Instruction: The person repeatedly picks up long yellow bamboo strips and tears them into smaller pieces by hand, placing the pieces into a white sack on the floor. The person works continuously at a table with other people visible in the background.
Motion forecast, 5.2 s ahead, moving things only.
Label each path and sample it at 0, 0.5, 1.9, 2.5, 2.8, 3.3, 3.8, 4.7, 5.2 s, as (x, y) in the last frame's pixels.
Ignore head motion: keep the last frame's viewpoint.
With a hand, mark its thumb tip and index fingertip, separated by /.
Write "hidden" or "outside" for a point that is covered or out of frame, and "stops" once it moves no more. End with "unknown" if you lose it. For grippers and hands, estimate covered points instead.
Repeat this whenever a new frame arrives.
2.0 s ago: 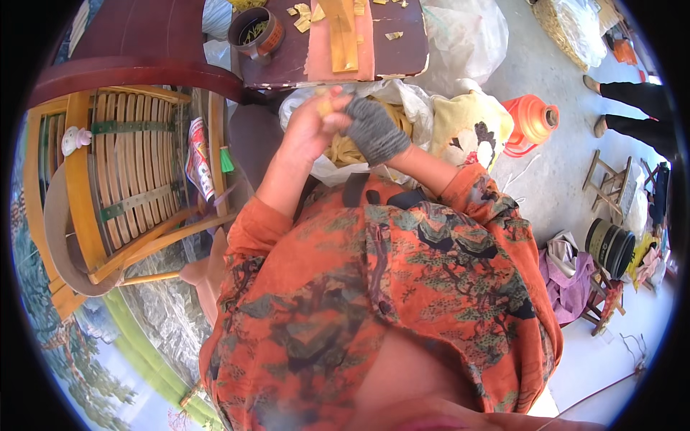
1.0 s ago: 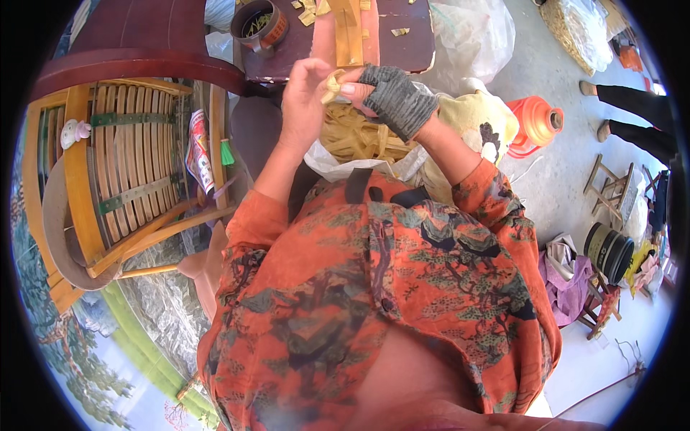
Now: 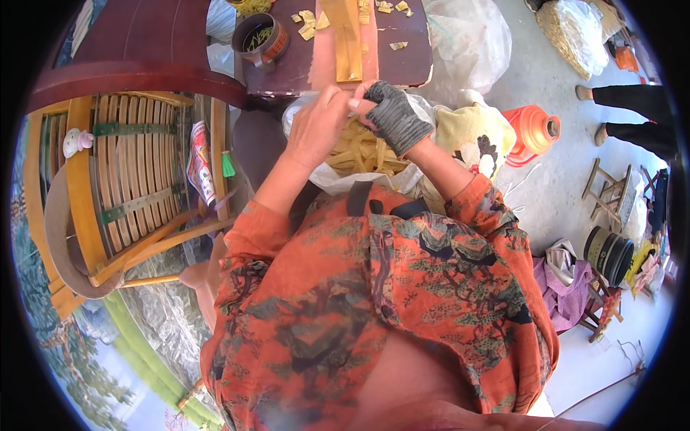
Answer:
long yellow strip: (351, 102) (347, 66) (344, 89) (344, 95) (343, 87) (355, 82) (359, 112) (351, 112) (344, 72)
left hand: (344, 110)/(346, 101) (332, 63)/(341, 62) (347, 118)/(354, 111) (337, 97)/(347, 93) (331, 90)/(337, 86) (335, 93)/(321, 71) (349, 119)/(350, 104) (344, 121)/(344, 112) (333, 73)/(342, 68)
right hand: (350, 105)/(356, 105) (361, 69)/(373, 71) (345, 99)/(348, 93) (351, 99)/(353, 89) (348, 97)/(346, 94) (387, 79)/(388, 82) (363, 114)/(370, 106) (354, 113)/(361, 105) (361, 74)/(375, 77)

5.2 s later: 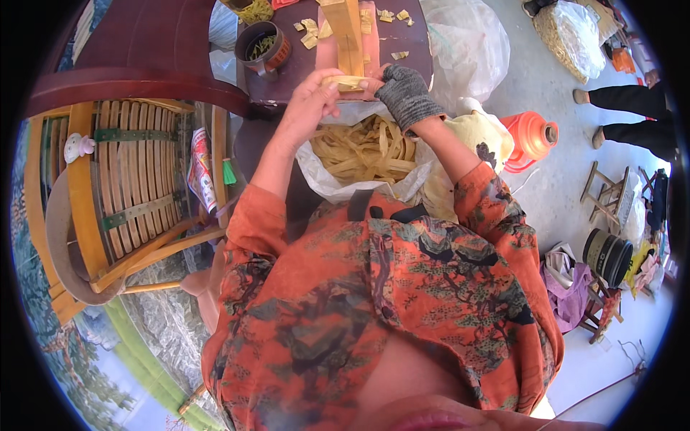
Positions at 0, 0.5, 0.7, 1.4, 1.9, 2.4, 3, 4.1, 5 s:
long yellow strip: (346, 82) (347, 62) (344, 72) (336, 97) (343, 113) (333, 120) (348, 94) (348, 78) (349, 148)
left hand: (335, 83)/(343, 78) (328, 63)/(324, 64) (324, 78)/(327, 75) (326, 97)/(330, 85) (248, 96)/(250, 91) (327, 119)/(335, 115) (341, 95)/(339, 91) (332, 76)/(328, 77) (354, 137)/(370, 135)
right hand: (363, 85)/(376, 87) (361, 60)/(370, 60) (374, 72)/(383, 74) (337, 107)/(341, 118) (353, 123)/(363, 133) (339, 128)/(349, 139) (360, 96)/(365, 97) (371, 67)/(379, 70) (337, 123)/(339, 120)

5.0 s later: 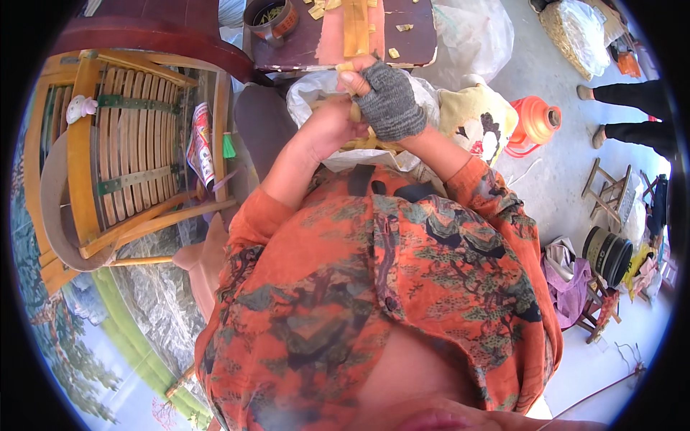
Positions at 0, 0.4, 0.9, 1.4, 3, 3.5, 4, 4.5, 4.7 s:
long yellow strip: (354, 106) (344, 92) (339, 81) (344, 73) (348, 47) (356, 45) (401, 97) (478, 113) (436, 40)
left hand: (359, 97)/(375, 97) (338, 79)/(345, 67) (341, 77)/(340, 61) (339, 64)/(338, 56) (340, 47)/(347, 43) (336, 41)/(332, 37) (391, 118)/(390, 115) (383, 92)/(375, 104) (348, 112)/(344, 81)
right hand: (343, 77)/(346, 77) (343, 72)/(345, 80) (344, 76)/(348, 79) (352, 80)/(348, 78) (365, 50)/(374, 55) (372, 45)/(382, 47) (474, 31)/(445, 25) unknown

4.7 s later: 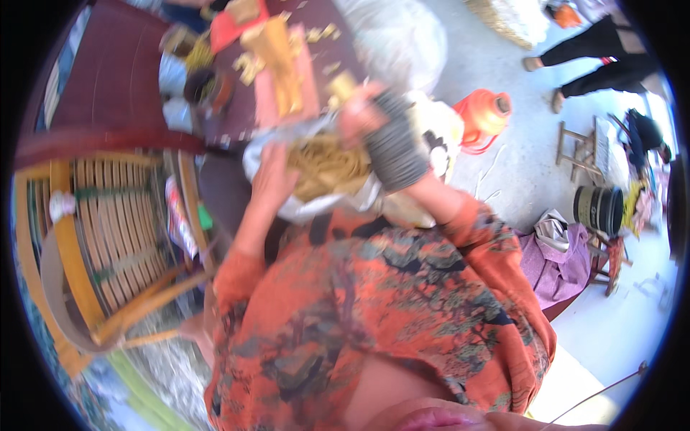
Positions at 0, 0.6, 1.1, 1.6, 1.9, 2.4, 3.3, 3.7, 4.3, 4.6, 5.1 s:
long yellow strip: (344, 88) (268, 162) (274, 166) (274, 156) (273, 153) (298, 128) (278, 133) (279, 96) (278, 118) (260, 161) (294, 157)
left hand: (296, 169)/(284, 142) (293, 156)/(306, 153) (262, 160)/(266, 139) (270, 157)/(278, 148) (265, 143)/(272, 141) (270, 134)/(275, 129) (269, 130)/(271, 123) (268, 100)/(269, 97) (273, 115)/(267, 109) (273, 136)/(293, 137) (291, 142)/(304, 136)
right hand: (364, 112)/(357, 109) (279, 185)/(287, 175) (269, 148)/(274, 156) (285, 160)/(275, 151) (283, 159)/(285, 168) (331, 86)/(317, 112) (280, 145)/(292, 140) (295, 94)/(305, 97) (314, 97)/(315, 94) (276, 160)/(269, 153) (280, 137)/(282, 135)

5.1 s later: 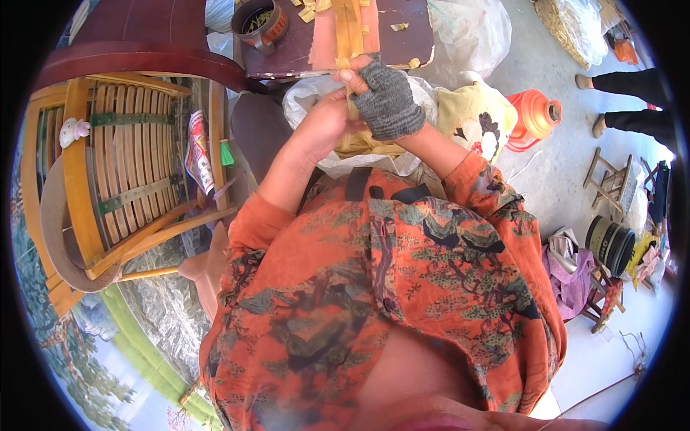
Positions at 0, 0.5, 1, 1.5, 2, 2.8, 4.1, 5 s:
long yellow strip: (351, 103) (320, 94) (339, 84) (355, 75) (352, 62) (347, 46) (324, 106) (335, 76)
left hand: (351, 88)/(365, 85) (329, 97)/(329, 80) (337, 69)/(341, 70) (320, 70)/(319, 73) (350, 107)/(354, 98) (335, 47)/(339, 43) (329, 84)/(349, 84) (329, 78)/(336, 72)
right hand: (343, 79)/(344, 78) (333, 102)/(337, 111) (351, 90)/(353, 96) (380, 61)/(375, 79) (350, 105)/(360, 111) (365, 49)/(377, 55) (331, 114)/(327, 106) (342, 82)/(345, 79)

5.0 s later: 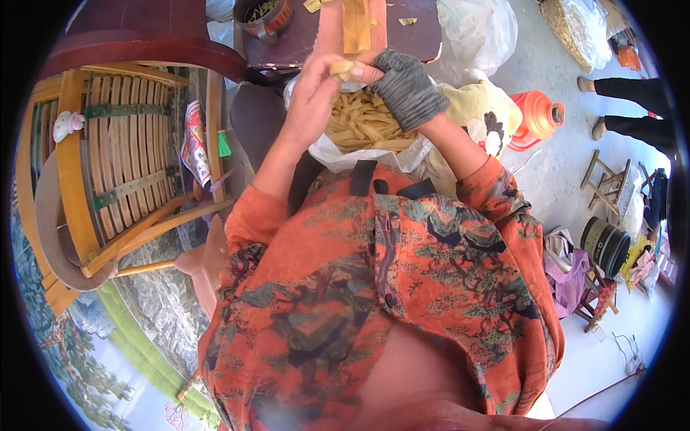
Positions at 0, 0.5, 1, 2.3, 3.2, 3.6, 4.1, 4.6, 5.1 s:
long yellow strip: (342, 68) (360, 64) (355, 81) (339, 52) (344, 81) (340, 73) (353, 55) (348, 59) (336, 89)
left hand: (335, 70)/(342, 65) (342, 61)/(343, 57) (347, 89)/(352, 67) (338, 49)/(332, 43) (330, 75)/(338, 63) (336, 77)/(350, 74) (349, 66)/(349, 59) (336, 68)/(336, 48) (329, 75)/(322, 74)
right hand: (350, 75)/(351, 72) (381, 42)/(369, 56) (356, 74)/(362, 82) (384, 43)/(387, 38) (347, 66)/(344, 73) (349, 83)/(351, 69) (360, 56)/(363, 67) (372, 54)/(381, 60) (337, 99)/(346, 101)

